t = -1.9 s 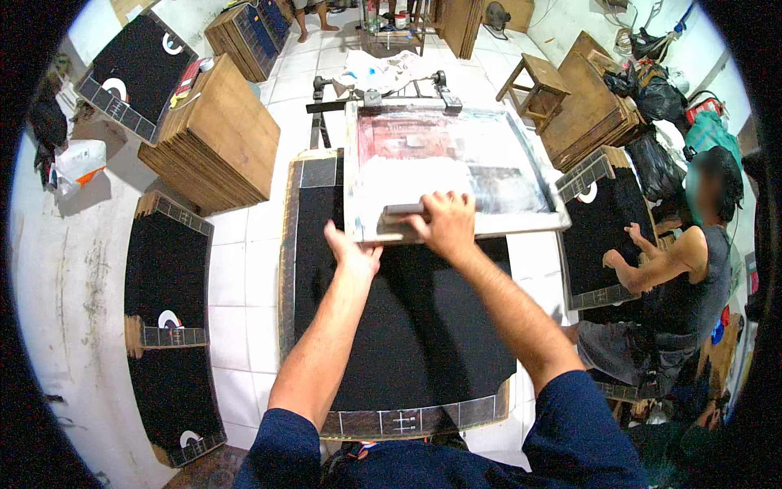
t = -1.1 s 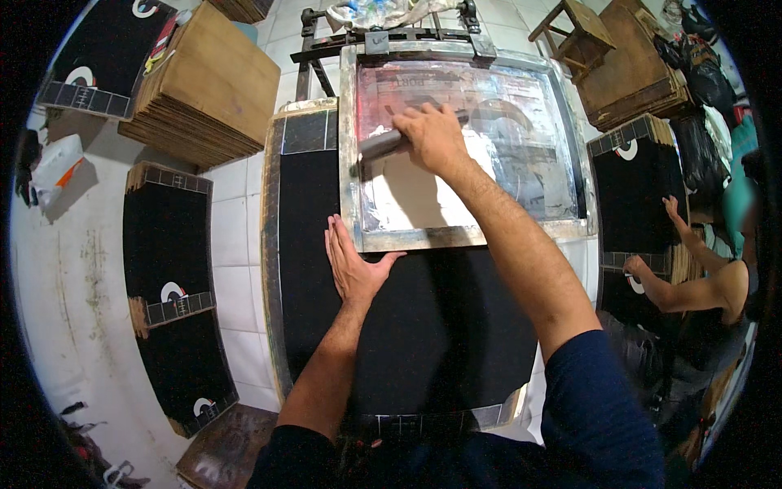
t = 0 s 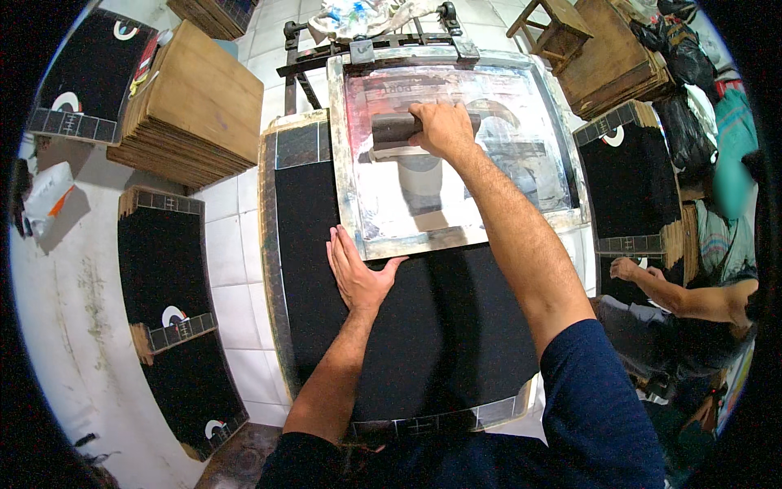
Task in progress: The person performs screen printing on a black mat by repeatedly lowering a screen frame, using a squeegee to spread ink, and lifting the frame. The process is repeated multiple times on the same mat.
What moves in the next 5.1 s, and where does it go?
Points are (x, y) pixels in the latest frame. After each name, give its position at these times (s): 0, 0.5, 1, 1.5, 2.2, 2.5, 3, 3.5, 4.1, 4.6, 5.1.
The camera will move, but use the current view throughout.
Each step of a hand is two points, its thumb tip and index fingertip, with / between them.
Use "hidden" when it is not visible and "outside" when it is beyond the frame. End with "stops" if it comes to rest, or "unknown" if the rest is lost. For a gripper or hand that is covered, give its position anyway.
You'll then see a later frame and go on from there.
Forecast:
hinged screen printing frame: (455, 149) (449, 150) (452, 151) (453, 154) (459, 150) (460, 152) (453, 149) (457, 148) (496, 130) (496, 7) outside
squeegee: (424, 128) (424, 131) (433, 196) (433, 183) (440, 219) (439, 203) (441, 197) (429, 180) (449, 165) outside outside
left hand: (402, 256)/(339, 226) (402, 256)/(338, 227) (400, 256)/(339, 226) (398, 257)/(336, 226) (390, 257)/(334, 228) (386, 259)/(330, 236) (390, 261)/(338, 238) (388, 260)/(340, 237) (381, 209)/(273, 188) (270, 314)/(274, 317) (338, 403)/(329, 398)
right hand: (416, 137)/(419, 123) (424, 135)/(417, 125) (430, 200)/(424, 185) (430, 188)/(426, 176) (443, 224)/(434, 212) (443, 201)/(436, 190) (438, 206)/(437, 189) (430, 186)/(424, 175) (425, 183)/(457, 146) outside outside

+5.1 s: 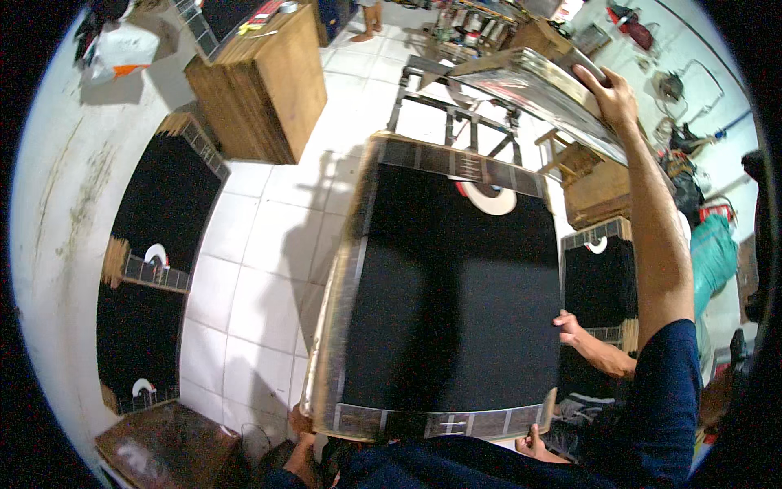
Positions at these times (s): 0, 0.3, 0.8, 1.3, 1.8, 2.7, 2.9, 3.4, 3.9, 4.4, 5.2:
hinged screen printing frame: (544, 100) (542, 96) (564, 106) (576, 133) (575, 131) (584, 139) (584, 135) (578, 121) (582, 125) (515, 203) (506, 203)
squeegee: (584, 68) (584, 67) (575, 67) (567, 77) (561, 78) hidden hidden hidden hidden (489, 238) (486, 223)
board with black printed fabric: hidden hidden (302, 272) (386, 300) (399, 280) (421, 304) (423, 303) (425, 299) (431, 297) stops
left hand: (308, 406)/(297, 399) (311, 406)/(302, 395) (263, 311)/(258, 319) (448, 439)/(459, 432) (358, 362)/(327, 349) (305, 382)/(287, 373) (311, 385)/(288, 377) (318, 381)/(290, 369) (383, 315)/(348, 277) (410, 228)/(422, 233) (439, 267)/(410, 226)
right hand: (577, 68)/(595, 85) (576, 69)/(591, 77) (563, 71)/(586, 65) (555, 74)/(570, 71) (548, 85)/(567, 77) (564, 87)/(584, 98) (565, 82)/(585, 92) (569, 65)/(588, 75) (565, 76)/(582, 89) (475, 238)/(490, 230) (481, 225)/(485, 217)

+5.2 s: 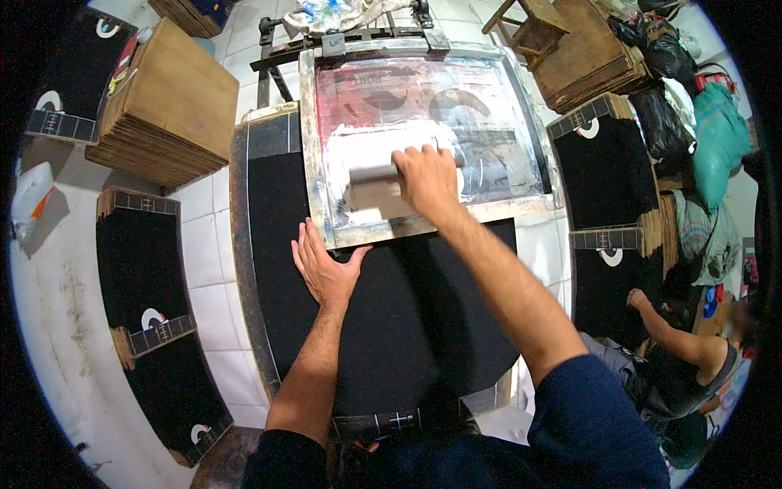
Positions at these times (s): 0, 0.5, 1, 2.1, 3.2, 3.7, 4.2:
hinged screen printing frame: (425, 137) (424, 141) (423, 138) (421, 141) (470, 10) outside outside
squeegee: (406, 174) (396, 129) (410, 202) (393, 110) hidden outside outside
right hand: (401, 178)/(402, 166) (395, 132)/(392, 122) (413, 203)/(406, 192) (385, 123)/(385, 104) outside outside outside

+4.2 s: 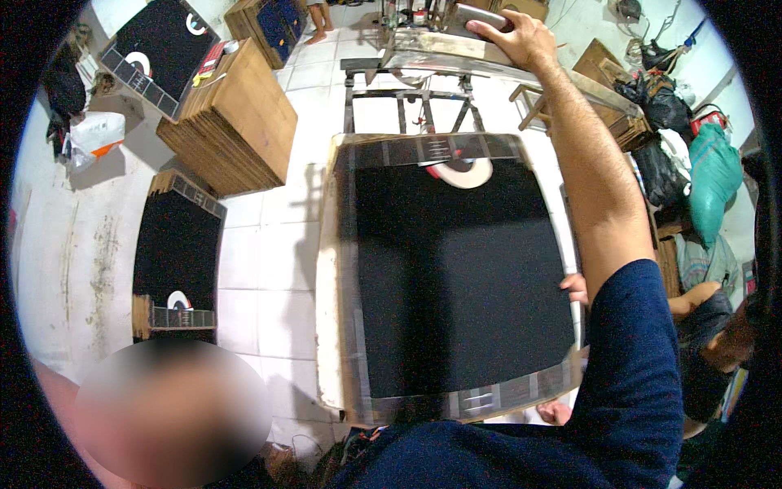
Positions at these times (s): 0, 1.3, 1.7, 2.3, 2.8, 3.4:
hinged screen printing frame: (501, 71) (500, 70) (485, 58) (487, 63) (496, 58) (476, 51)
squeegee: (481, 21) (474, 19) (489, 2) outside outside outside
right hand: (469, 31)/(498, 16) (462, 32)/(489, 18) (478, 15)/(500, 3) (539, 8)/(539, 2) (542, 5)/outside outside

